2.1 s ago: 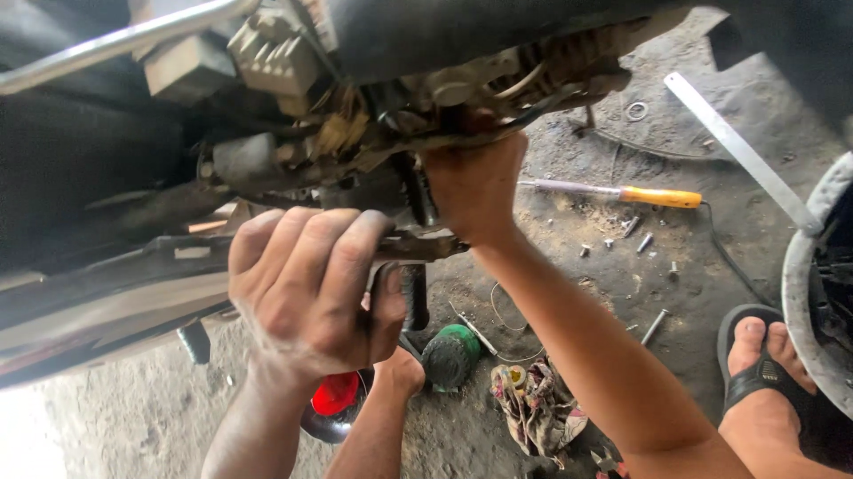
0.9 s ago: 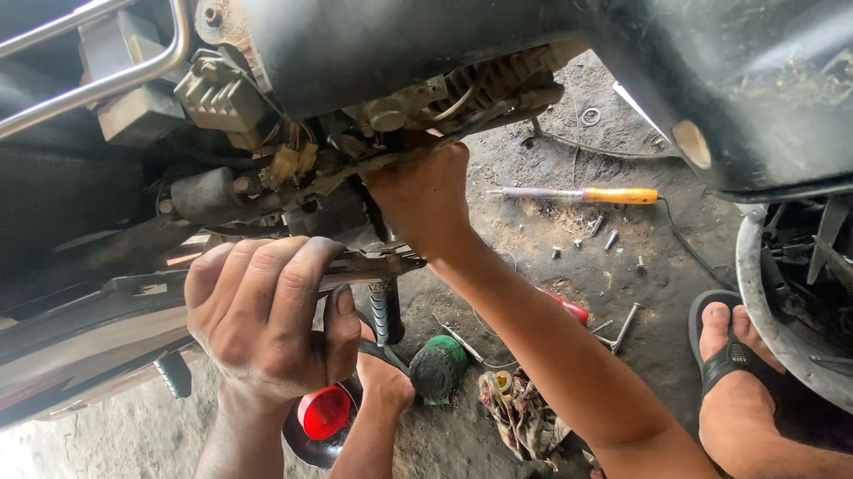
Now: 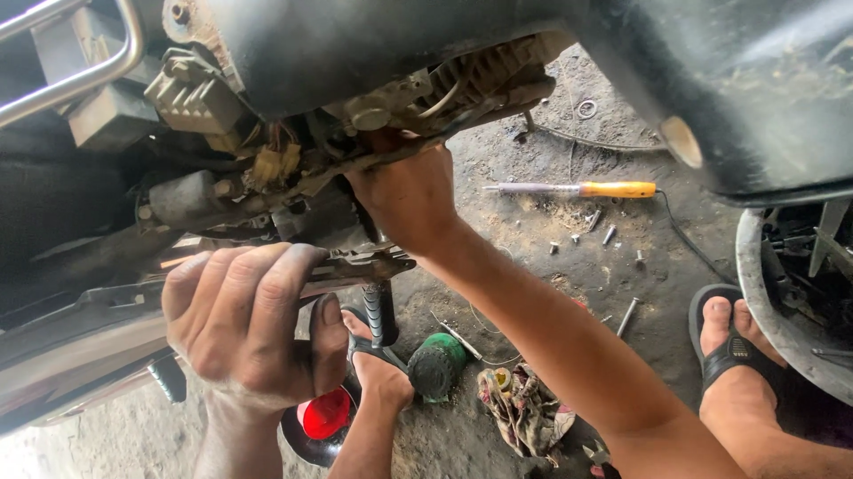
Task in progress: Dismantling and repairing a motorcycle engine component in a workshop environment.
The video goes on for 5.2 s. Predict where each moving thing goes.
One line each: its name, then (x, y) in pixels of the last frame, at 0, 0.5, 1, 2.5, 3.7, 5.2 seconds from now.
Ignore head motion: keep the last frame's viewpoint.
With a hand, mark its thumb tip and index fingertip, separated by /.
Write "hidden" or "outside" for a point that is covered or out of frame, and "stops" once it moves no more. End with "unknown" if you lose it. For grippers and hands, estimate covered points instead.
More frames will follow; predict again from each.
black side fairing with white and red graphics: (87, 346) (90, 351) (91, 342) (107, 266) (167, 206) (167, 206)
T-handle socket wrench: (624, 323) (624, 323) (624, 323) (624, 323) (624, 323) (727, 462)
long steel bolt: (609, 234) (609, 234) (609, 234) (609, 234) (512, 288) (466, 254)
left hand: (344, 291)/(314, 251) (327, 304)/(311, 262) (333, 294)/(310, 251) (282, 259)/(256, 206) (488, 366)/(500, 356) (452, 334)/(451, 322)
right hand: (338, 154)/(348, 139) (342, 149)/(347, 137) (352, 153)/(352, 142) (618, 219)/(618, 214) (515, 315)/(511, 298) (683, 420)/(708, 410)

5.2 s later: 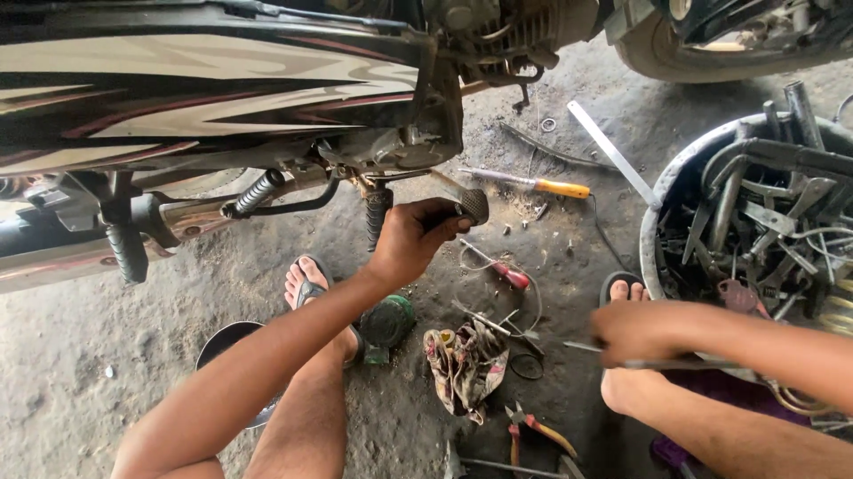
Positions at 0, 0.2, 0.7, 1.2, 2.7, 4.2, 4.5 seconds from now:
black side fairing with white and red graphics: (207, 93) (207, 93) (207, 93) (207, 93) (202, 143) (423, 171) (423, 169)
T-handle socket wrench: (646, 362) (623, 327) (580, 235) (569, 230) (498, 154) (508, 103) (506, 102)
long steel bolt: (460, 209) (460, 197) (433, 164) (434, 154) hidden hidden hidden
left hand: (467, 222)/(464, 220) (463, 208)/(466, 210) (455, 162)/(456, 159) (460, 150)/(472, 146) (427, 73)/(401, 24) (423, 116)/(412, 98) (422, 112)/(415, 96)
right hand: (612, 354)/(628, 349) (612, 336)/(629, 347) (587, 284)/(594, 288) (573, 283)/(561, 301) (512, 213)/(510, 226) (512, 164)/(502, 170) (510, 161)/(502, 173)

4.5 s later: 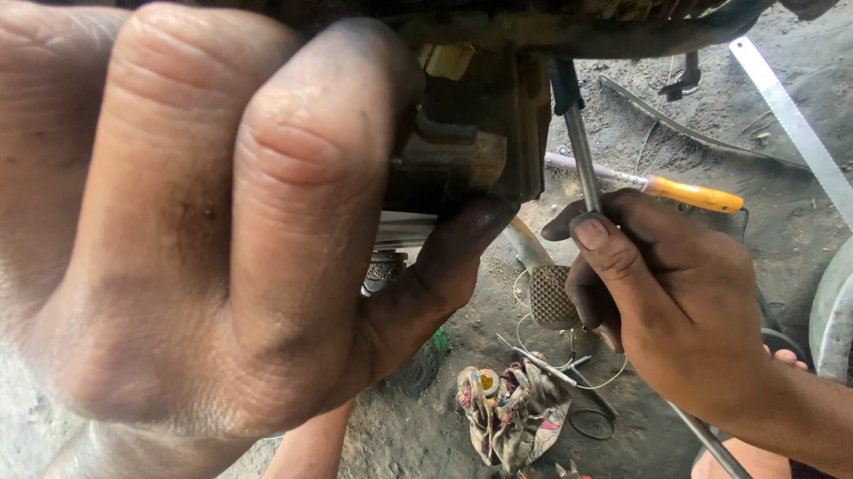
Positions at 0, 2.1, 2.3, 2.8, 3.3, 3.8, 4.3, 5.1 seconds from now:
black side fairing with white and red graphics: (433, 166) (10, 48) stops
T-handle socket wrench: (596, 220) (589, 205) (580, 207) (539, 179) (563, 167) (571, 183) (604, 195) (590, 171)
left hand: (377, 163)/(345, 146) (529, 372)/(502, 317) (551, 310)/(580, 250) (561, 296)/(567, 250) (556, 272)/(574, 218) (612, 294)/(593, 248) (624, 283)/(608, 244) (584, 268)/(603, 235)
right hand: (588, 235)/(566, 242) (635, 49)/(639, 30) (586, 80)/(591, 68) (518, 77)/(535, 73) (562, 82)/(531, 84) (580, 46)/outside outside outside

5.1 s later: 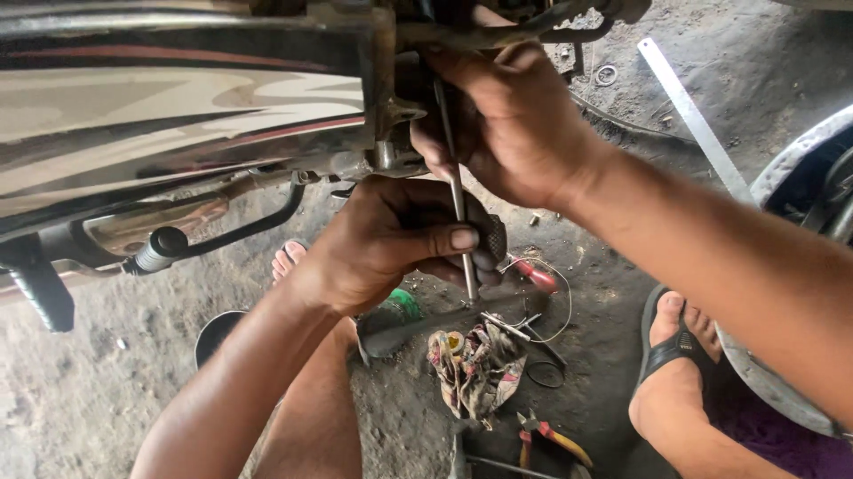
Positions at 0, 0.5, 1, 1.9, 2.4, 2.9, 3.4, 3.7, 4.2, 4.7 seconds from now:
black side fairing with white and red graphics: (173, 113) (173, 113) (173, 113) (173, 113) (173, 113) (173, 113) outside outside outside outside
T-handle socket wrench: (456, 186) (427, 187) (423, 166) (410, 201) (411, 206) (438, 212) (476, 262) (467, 246) (420, 234) (396, 200)
left hand: (462, 243)/(479, 225) (447, 234)/(467, 181) (452, 183)/(446, 172) (399, 208)/(405, 205) (399, 225)/(397, 218) (386, 127)/(331, 40) (427, 173)/(298, 119) (401, 178)/(270, 139) (313, 25)/(302, 80) (358, 63)/(333, 85)
right hand: (415, 80)/(401, 56) (403, 98)/(390, 80) (398, 117)/(408, 121) (405, 124)/(410, 145) (416, 140)/(410, 153) (435, 140)/(421, 158) (460, 252)/(461, 266) (470, 269)/(476, 281) (413, 253)/(427, 261) (382, 212)/(374, 215)

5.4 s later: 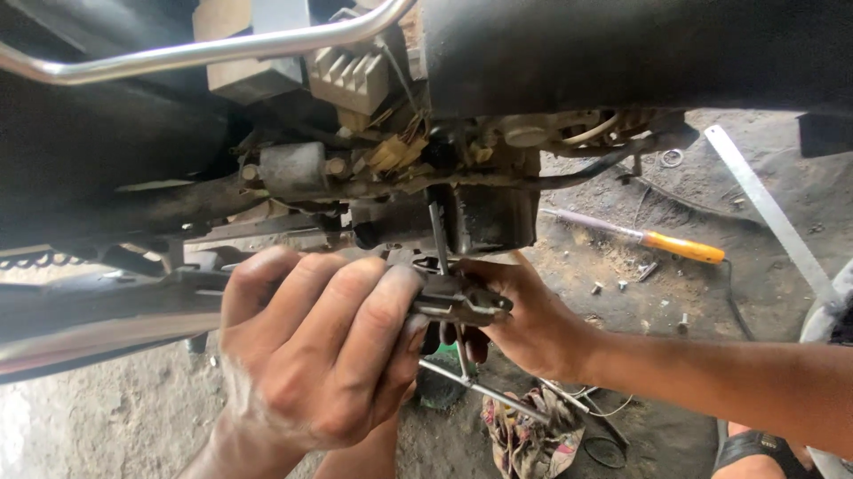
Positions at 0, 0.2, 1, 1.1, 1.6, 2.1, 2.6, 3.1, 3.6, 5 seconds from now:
black side fairing with white and red graphics: (127, 319) (150, 311) (133, 321) (137, 318) (158, 318) (147, 322) (121, 326) (104, 336) (125, 332) (129, 310)
T-handle socket wrench: (446, 282) (442, 288) (446, 278) (448, 279) (441, 272) (437, 277) (436, 276) (442, 278) (441, 278) (419, 289)
left hand: (416, 296)/(408, 266) (416, 300)/(408, 266) (414, 304)/(405, 270) (415, 306)/(404, 268) (430, 317)/(404, 289) (424, 323)/(406, 288) (408, 308)/(398, 271) (397, 317)/(394, 276) (398, 318)/(393, 279) (409, 285)/(398, 244)
right hand: (451, 314)/(432, 276) (444, 308)/(432, 311) (473, 335)/(463, 272) (467, 336)/(454, 272) (460, 312)/(429, 299) (436, 319)/(420, 299) (444, 315)/(424, 299) (450, 304)/(435, 307) (451, 298)/(426, 310) (421, 299)/(403, 301)

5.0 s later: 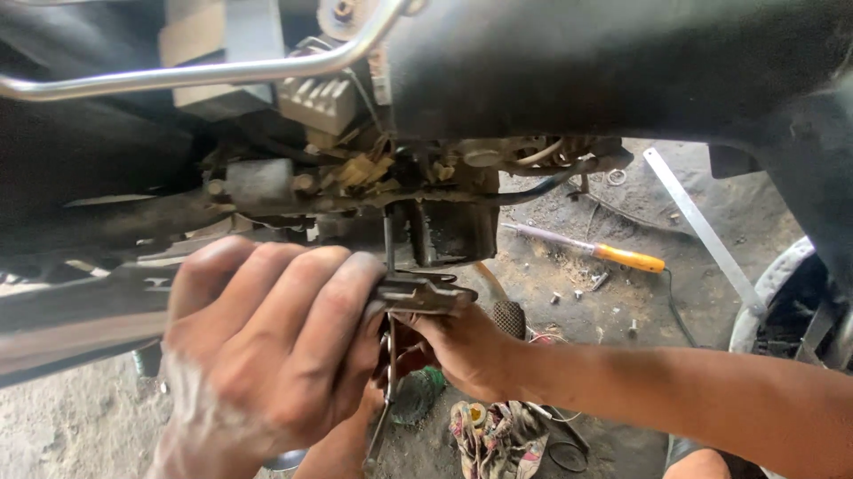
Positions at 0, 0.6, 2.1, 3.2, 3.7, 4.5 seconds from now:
black side fairing with white and red graphics: (93, 326) (62, 314) (110, 254) stops
T-handle socket wrench: (391, 299) (393, 336) (390, 303) (386, 309) (377, 318) (372, 316)
left hand: (381, 289)/(370, 251) (357, 242)/(333, 196) (409, 356)/(409, 339) (397, 360)/(392, 350) (388, 365)/(384, 359) (388, 367)/(381, 359)
right hand: (393, 308)/(375, 312) (383, 311)/(372, 287) (383, 296)/(386, 302) (383, 277)/(388, 285) (369, 284)/(371, 286) (375, 271)/(377, 279)

